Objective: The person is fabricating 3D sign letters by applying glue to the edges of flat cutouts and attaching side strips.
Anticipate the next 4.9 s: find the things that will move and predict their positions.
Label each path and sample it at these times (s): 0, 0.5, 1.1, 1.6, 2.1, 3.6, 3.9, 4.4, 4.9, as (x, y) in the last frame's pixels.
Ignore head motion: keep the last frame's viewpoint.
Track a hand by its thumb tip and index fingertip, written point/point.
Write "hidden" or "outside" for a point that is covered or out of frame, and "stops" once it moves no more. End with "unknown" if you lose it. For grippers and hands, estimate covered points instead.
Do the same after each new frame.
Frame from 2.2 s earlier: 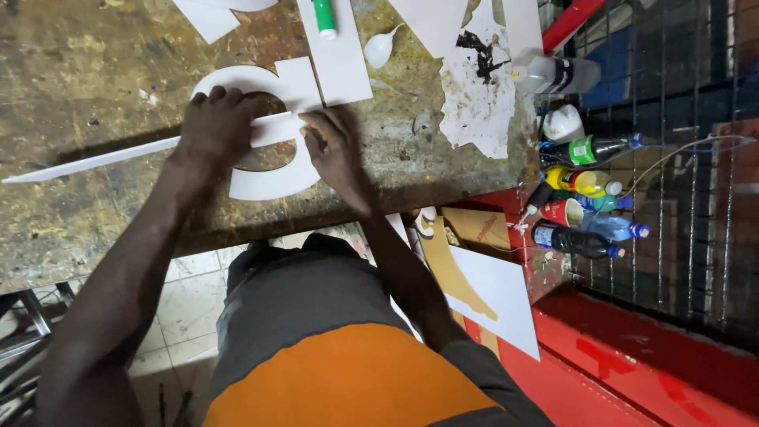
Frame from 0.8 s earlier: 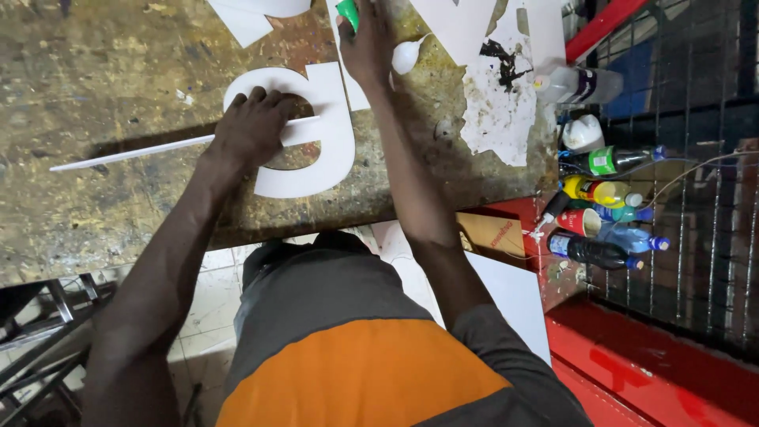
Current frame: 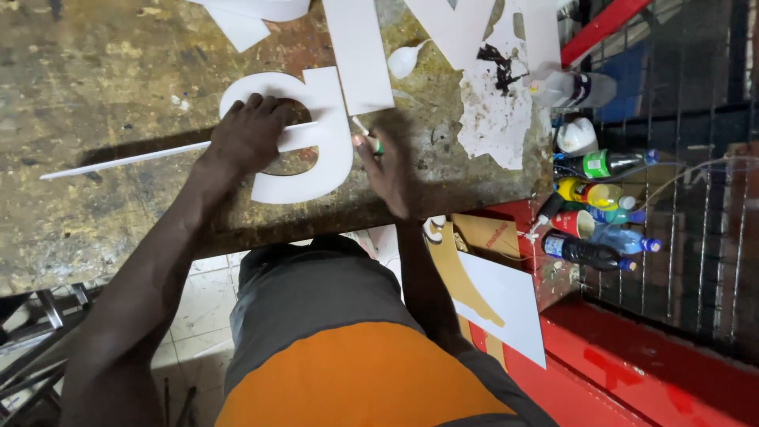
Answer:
white letter g cutout: (308, 135) (307, 139) (312, 137) (305, 138) (304, 138) (284, 132) (275, 123) stops
long white side strip: (187, 148) (190, 152) (191, 148) (188, 150) (193, 147) (166, 146) (171, 144) (159, 100) (201, 54)
green spray bottle with white nozzle: (374, 145) (402, 115) stops
left hand: (273, 147)/(295, 116) (276, 155)/(293, 122) (276, 149)/(294, 122) (275, 152)/(292, 120) (279, 145)/(299, 121) (231, 166)/(254, 135) (237, 151)/(253, 128) (245, 127)/(255, 122) (255, 101)/(260, 99)
right hand: (358, 135)/(365, 148) (333, 133)/(332, 112) (356, 140)/(361, 117) (335, 141)/(338, 112) (335, 140)/(337, 113) (301, 124)/(289, 116) (297, 120)/(286, 110) (283, 110)/(284, 112) (295, 126)/(284, 119)

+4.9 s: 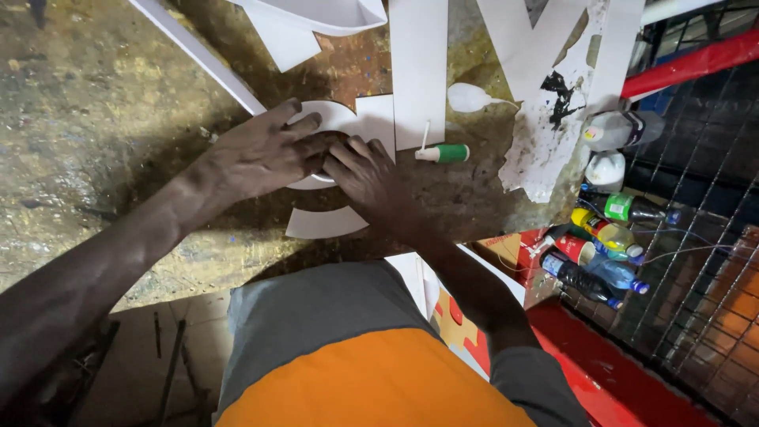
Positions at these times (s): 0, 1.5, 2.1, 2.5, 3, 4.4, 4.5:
white letter g cutout: (323, 176) (317, 151) (321, 155) (317, 159) (325, 152) (333, 157) (333, 157)
long white side strip: (237, 90) (214, 122) (227, 128) (229, 139) (243, 137) stops
left hand: (302, 158)/(308, 158) (239, 189)/(269, 179) (243, 158)/(269, 154) (269, 183)/(281, 172) (275, 194)/(287, 173) (277, 191)/(296, 179) (278, 192)/(296, 180)
right hand: (336, 171)/(326, 163) (315, 176)/(300, 176) (316, 177)/(303, 180) (308, 171)/(305, 173) (309, 177)/(310, 179) (347, 173)/(327, 178) (348, 173)/(329, 179)

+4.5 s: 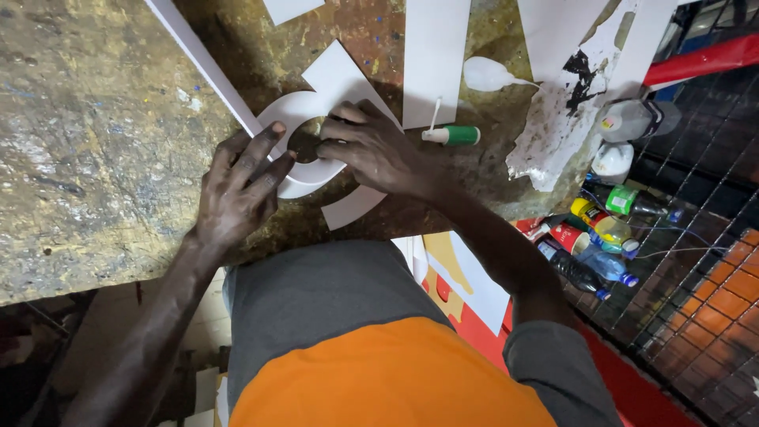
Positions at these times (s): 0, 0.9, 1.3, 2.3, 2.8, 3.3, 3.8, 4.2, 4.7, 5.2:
white letter g cutout: (332, 133) (335, 150) (362, 167) (361, 173) (360, 182) (362, 177) stops
long white side strip: (237, 107) (238, 112) (258, 139) (256, 145) stops
small translucent white glue bottle: (486, 74) (486, 74) (486, 74) (421, 238) (379, 223) (374, 224) (384, 203) (383, 205) (442, 175) (484, 60)
left hand: (269, 169)/(290, 157) (308, 193)/(301, 161) (306, 198)/(302, 169) (300, 192)/(294, 162) (297, 201)/(296, 169) (293, 195)/(294, 161) (296, 195)/(295, 162) (298, 201)/(296, 163) stops
right hand: (347, 151)/(327, 157) (334, 147)/(316, 155) (359, 163)/(354, 149) (410, 239)/(422, 223) (365, 225)/(378, 212) (356, 223)/(369, 212) (372, 203)/(388, 192) (370, 206)/(384, 194) (437, 185)/(445, 161) (468, 61)/(507, 28)

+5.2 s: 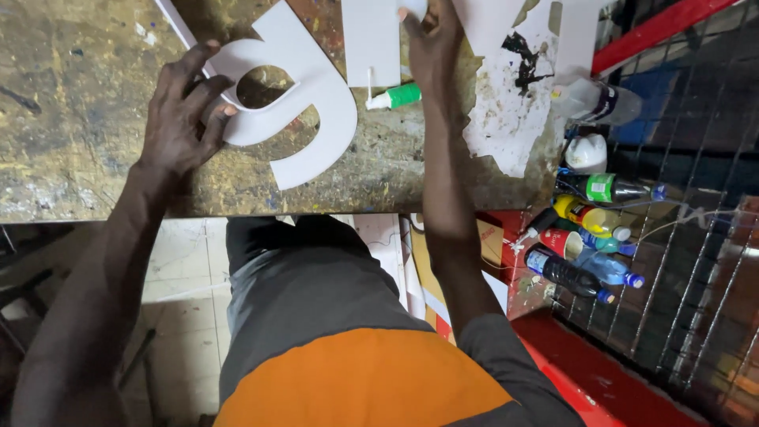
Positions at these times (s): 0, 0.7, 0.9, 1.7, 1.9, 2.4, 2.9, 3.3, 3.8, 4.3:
white letter g cutout: (296, 97) (285, 67) (285, 63) (281, 60) (279, 60) (275, 59) (274, 54) stops
long white side strip: (187, 40) (179, 15) (178, 13) (143, 47) (146, 53) (147, 59) (147, 54) (150, 58) (153, 47) (176, 32)
green spray bottle with white nozzle: (401, 96) (374, 80) (375, 75) (397, 40) stops
small translucent white glue bottle: (413, 7) outside stops
left hand: (223, 107)/(227, 81) (228, 90)/(228, 72) (228, 87)/(228, 65) (228, 115)/(232, 91) (228, 117)/(234, 96) (232, 121)/(240, 105) (225, 114)/(239, 98) (231, 114)/(239, 97) (224, 110)/(240, 90) (210, 101)/(242, 85)
right hand: (400, 11)/outside (335, 76)/(340, 71) (340, 60)/(343, 58) (269, 86)/(284, 52) (268, 88)/(285, 57) (266, 83)/(282, 50) (267, 84)/(282, 46) (273, 100)/(260, 77) (270, 88)/(256, 74) (276, 87)/(260, 76)

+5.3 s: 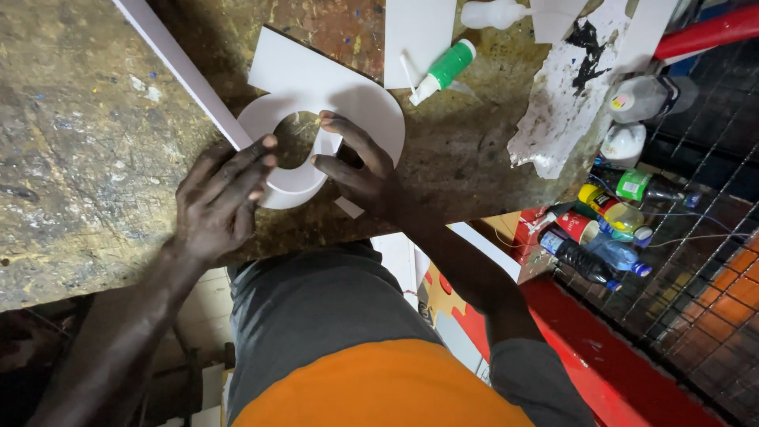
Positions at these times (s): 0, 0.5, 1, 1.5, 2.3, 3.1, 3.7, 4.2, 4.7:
white letter g cutout: (325, 128) (327, 130) (327, 130) (327, 128) (331, 143) (344, 165) (346, 175) stops
long white side strip: (221, 116) (224, 114) (228, 111) (226, 107) (227, 111) (236, 146) (242, 162) (243, 165) (241, 158)
green spray bottle with white nozzle: (448, 68) (448, 68) (448, 68) (448, 68) (448, 68) (427, 101) (398, 176) (374, 185) (433, 91)
left hand: (263, 192)/(279, 160) (263, 179)/(269, 168) (262, 179)/(271, 178) (265, 184)/(266, 177) (311, 195)/(266, 177) (308, 197)/(264, 182) (309, 203)/(268, 178) (314, 209)/(263, 201) (311, 205)/(260, 195)
right hand: (320, 163)/(307, 161) (322, 163)/(309, 162) (323, 166)/(310, 162) (324, 163)/(310, 164) (328, 171)/(312, 169) (426, 121)/(419, 111) (398, 206)/(387, 190) (367, 215)/(365, 207) (398, 157)/(407, 141)

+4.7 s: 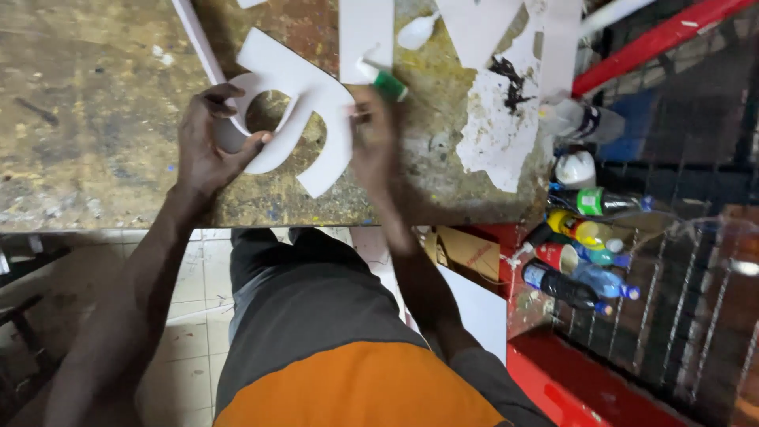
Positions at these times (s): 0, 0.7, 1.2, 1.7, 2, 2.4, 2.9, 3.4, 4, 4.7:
white letter g cutout: (296, 113) (288, 107) (242, 61) (233, 62) (232, 56) (233, 53) (233, 48) (232, 39) (233, 45) (238, 53)
long white side strip: (213, 71) (198, 69) (164, 120) (167, 129) (162, 124) (152, 108) (152, 78) (151, 68) (152, 75) (159, 87)
left hand: (269, 133)/(227, 115) (265, 132)/(227, 115) (243, 145)/(234, 137) (241, 156)/(242, 142) (232, 147)/(235, 130) (202, 125)/(207, 118) (188, 117)/(205, 110) (188, 118)/(209, 105) (203, 127)/(216, 117) (200, 130)/(217, 119)
right hand: (347, 108)/(353, 93) (282, 123)/(288, 86) (243, 103)/(232, 64) (261, 104)/(259, 83) (269, 108)/(270, 91) (268, 107)/(272, 95) (260, 103)/(267, 91) (250, 92)/(235, 76) (237, 106)/(239, 79) (263, 121)/(275, 98)

